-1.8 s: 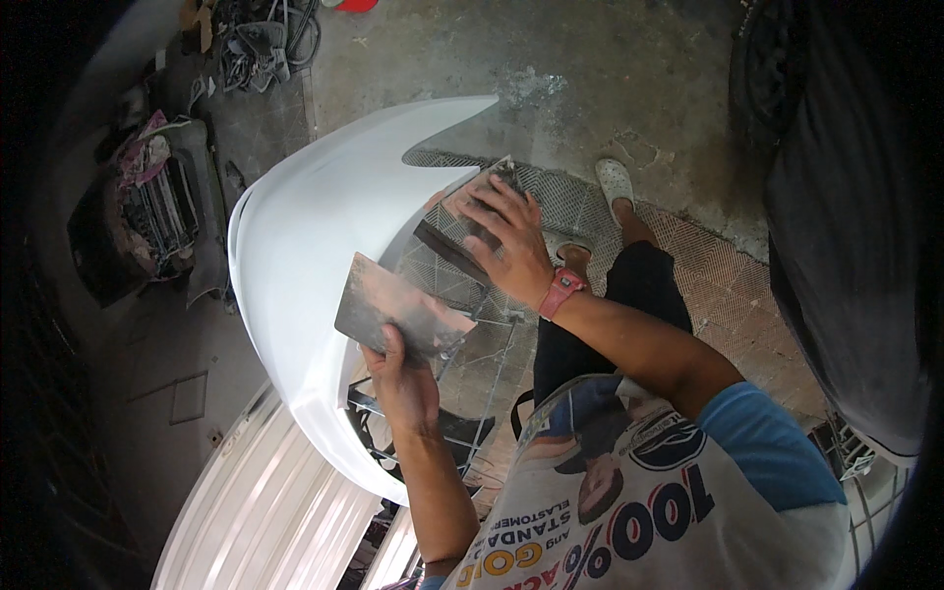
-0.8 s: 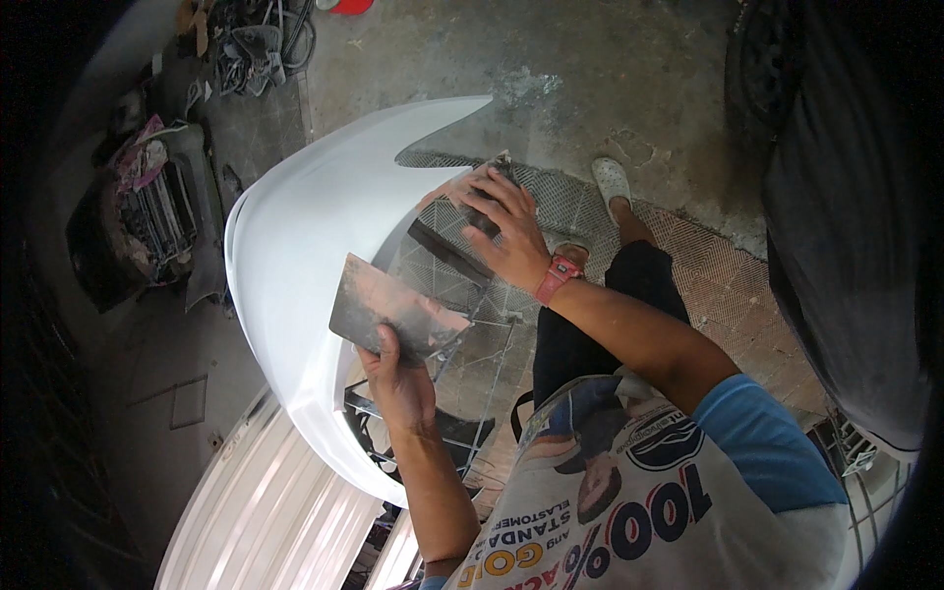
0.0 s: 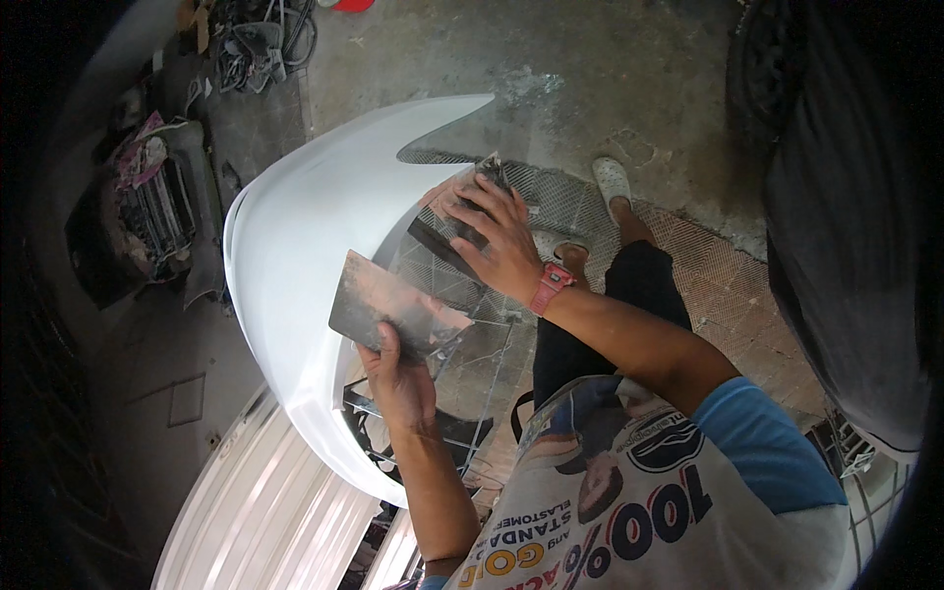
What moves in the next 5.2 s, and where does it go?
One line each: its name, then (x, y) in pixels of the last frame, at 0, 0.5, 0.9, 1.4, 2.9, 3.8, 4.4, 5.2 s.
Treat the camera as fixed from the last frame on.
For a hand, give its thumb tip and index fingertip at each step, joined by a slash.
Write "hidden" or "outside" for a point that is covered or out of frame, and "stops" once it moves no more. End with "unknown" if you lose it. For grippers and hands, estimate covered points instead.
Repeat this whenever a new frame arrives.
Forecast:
dark metal putty spreader: (470, 199) (470, 209) (463, 212) (439, 235) (441, 230) (481, 196) (427, 246) (462, 207)
right hand: (454, 244)/(446, 210) (457, 240)/(454, 202) (447, 224)/(456, 185) (416, 264)/(420, 215) (428, 244)/(434, 200) (466, 209)/(475, 172) (412, 269)/(414, 222) (449, 221)/(453, 183)

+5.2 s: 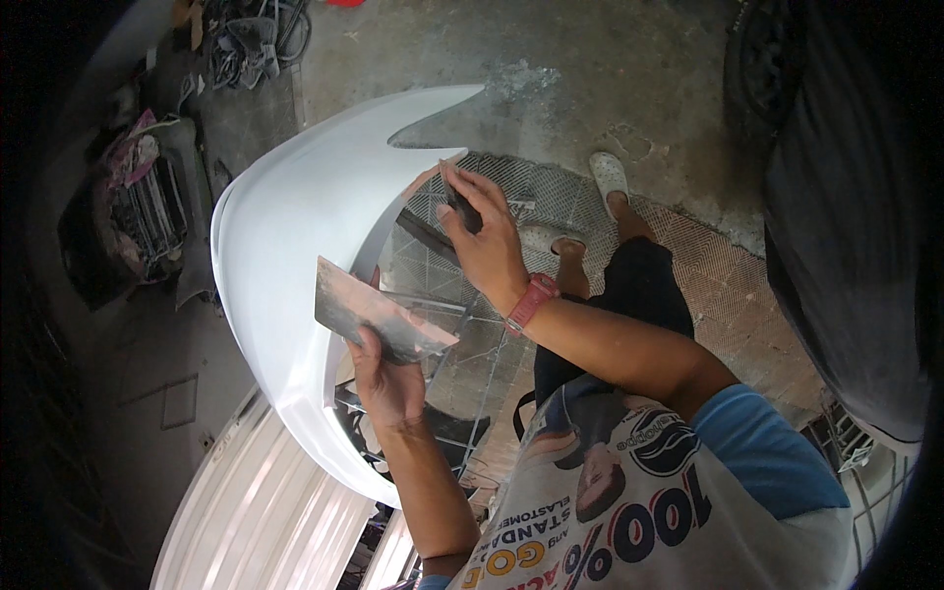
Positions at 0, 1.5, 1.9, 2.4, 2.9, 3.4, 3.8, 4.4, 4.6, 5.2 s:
metal putty spreader with pink filler: (379, 313) (378, 313) (379, 315) (380, 316) (380, 313) (380, 314) (379, 315) (382, 313) (383, 315) (419, 346)
dark metal putty spreader: (460, 198) (472, 199) (480, 182) (438, 220) (497, 189) (454, 197) (424, 237) (453, 228) (484, 218) (448, 212)
left hand: (360, 330)/(353, 286) (360, 330)/(354, 286) (359, 331)/(354, 290) (361, 330)/(352, 284) (355, 331)/(355, 292) (361, 329)/(352, 285) (355, 329)/(351, 285) (363, 331)/(357, 287) (366, 333)/(359, 286) (404, 366)/(392, 315)
right hand: (446, 212)/(450, 172) (457, 210)/(465, 170) (462, 192)/(470, 158) (418, 238)/(428, 190) (476, 199)/(488, 164) (434, 213)/(446, 171) (409, 261)/(411, 211) (445, 230)/(442, 195) (478, 233)/(471, 195) (481, 245)/(444, 190)

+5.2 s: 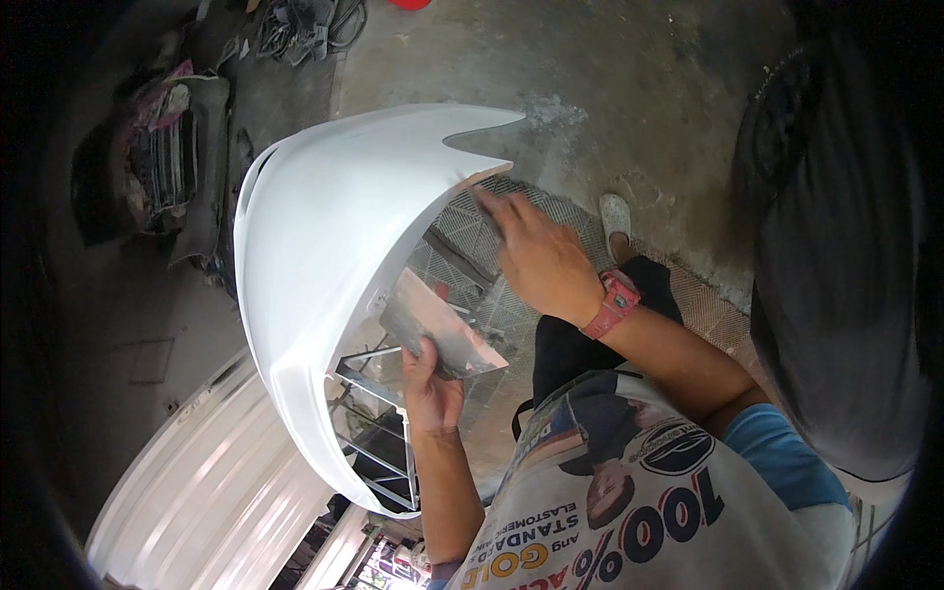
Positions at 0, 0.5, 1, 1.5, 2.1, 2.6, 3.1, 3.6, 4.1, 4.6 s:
metal putty spreader with pink filler: (438, 326) (437, 327) (432, 324) (430, 324) (432, 327) (435, 324) (436, 321) (485, 321) (475, 324) (449, 345)
dark metal putty spreader: (488, 211) (447, 227) (485, 207) (500, 207) (490, 198) (484, 185) (522, 171) (553, 250) (571, 276) (521, 332)
left hand: (425, 338)/(414, 295) (423, 338)/(413, 299) (417, 340)/(409, 299) (415, 337)/(405, 300) (418, 339)/(406, 301) (420, 335)/(408, 301) (422, 334)/(415, 298) (472, 327)/(468, 302) (465, 330)/(456, 299) (448, 361)/(427, 349)
right hand: (510, 246)/(489, 191) (464, 268)/(456, 203) (485, 249)/(487, 189) (503, 245)/(498, 182) (521, 233)/(495, 182) (523, 213)/(497, 178) (550, 185)/(536, 163) (570, 230)/(549, 216) (586, 265)/(570, 248) (559, 337)/(507, 358)

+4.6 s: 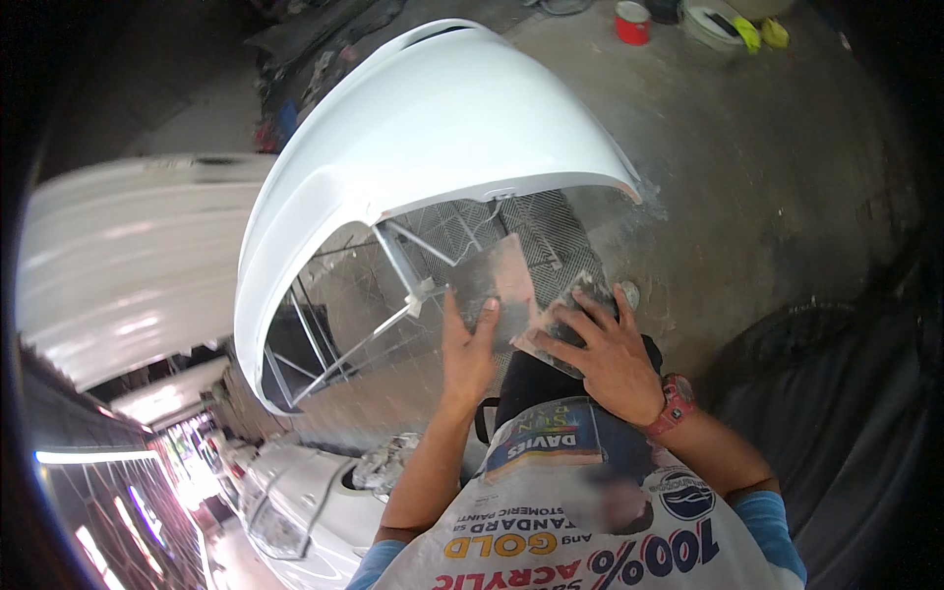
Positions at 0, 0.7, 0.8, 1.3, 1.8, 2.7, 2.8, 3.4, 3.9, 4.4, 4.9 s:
metal putty spreader with pink filler: (493, 291) (428, 384) (416, 401) (372, 415) (372, 353) (316, 323) (313, 332) (355, 401) (445, 429) (460, 431) (471, 426)
dark metal putty spreader: (568, 324) (522, 369) (516, 375) (430, 430) (423, 396) (383, 265) (373, 210) (333, 127) (282, 154) (294, 182) (328, 192)
left hand: (487, 301)/(464, 279) (415, 398)/(412, 373) (404, 414)/(401, 389) (364, 432)/(358, 404) (358, 367)/(356, 343) (305, 337)/(310, 322) (302, 349)/(309, 336) (347, 419)/(351, 414) (436, 449)/(439, 445) (452, 451)/(453, 446) (464, 445)/(466, 439)
right hand: (591, 349)/(541, 336) (535, 394)/(520, 343) (521, 401)/(517, 349) (461, 450)/(412, 438) (462, 410)/(403, 401) (418, 288)/(380, 268) (379, 232)/(372, 193) (335, 99)/(326, 119) (270, 110)/(264, 142) (295, 169)/(254, 181) (322, 175)/(292, 184)

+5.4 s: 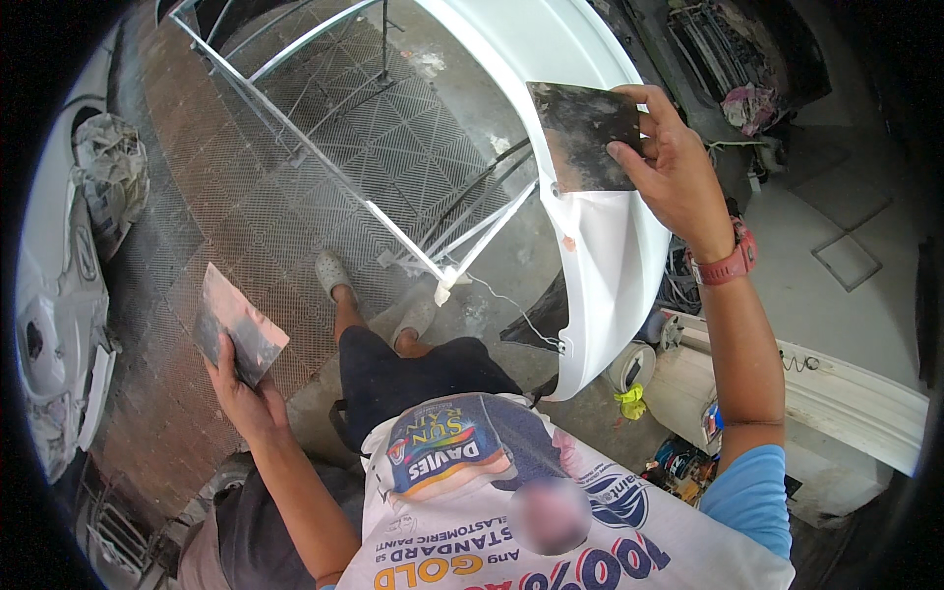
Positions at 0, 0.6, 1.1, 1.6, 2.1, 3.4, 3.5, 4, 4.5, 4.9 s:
metal putty spreader with pink filler: (239, 324) (240, 322) (239, 323) (238, 323) (263, 295) (355, 213) (347, 217) (343, 218) (264, 280) (264, 296)
dark metal putty spreader: (587, 137) (580, 135) (584, 130) (587, 135) (600, 129) (555, 182) (575, 175) (552, 184) (625, 150) (594, 149)
left hand: (218, 339)/(215, 321) (220, 335)/(217, 319) (220, 337)/(216, 319) (219, 337)/(216, 319) (241, 310)/(234, 289) (327, 235)/(302, 205) (324, 236)/(295, 206) (332, 250)/(284, 222) (244, 302)/(229, 284) (244, 311)/(231, 298)
right hand: (616, 145)/(614, 96) (611, 138)/(605, 92) (616, 138)/(610, 90) (619, 143)/(614, 96) (627, 141)/(631, 94) (587, 202)/(623, 157) (600, 204)/(641, 155) (586, 211)/(625, 163) (646, 170)/(663, 137) (622, 164)/(630, 129)

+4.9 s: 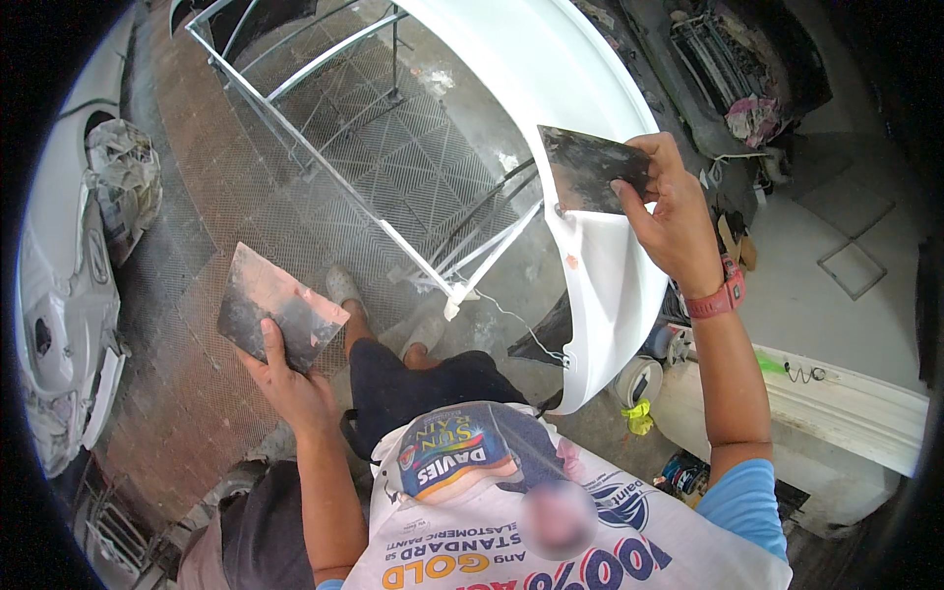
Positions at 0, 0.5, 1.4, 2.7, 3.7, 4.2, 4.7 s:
metal putty spreader with pink filler: (279, 308) (279, 306) (279, 304) (280, 302) (282, 301) (345, 284) (382, 295)
dark metal putty spreader: (594, 171) (579, 163) (578, 162) (577, 169) (582, 173) (638, 129) (404, 212)
left hand: (260, 323)/(246, 309) (258, 322)/(245, 308) (259, 320)/(244, 306) (259, 317)/(244, 305) (261, 316)/(248, 302) (312, 308)/(307, 270) (351, 317)/(356, 276)
right hand: (622, 184)/(629, 150) (610, 168)/(608, 134) (612, 166)/(610, 131) (609, 173)/(605, 145) (617, 182)/(615, 153) (663, 160)/(703, 110) (550, 231)/(544, 206)

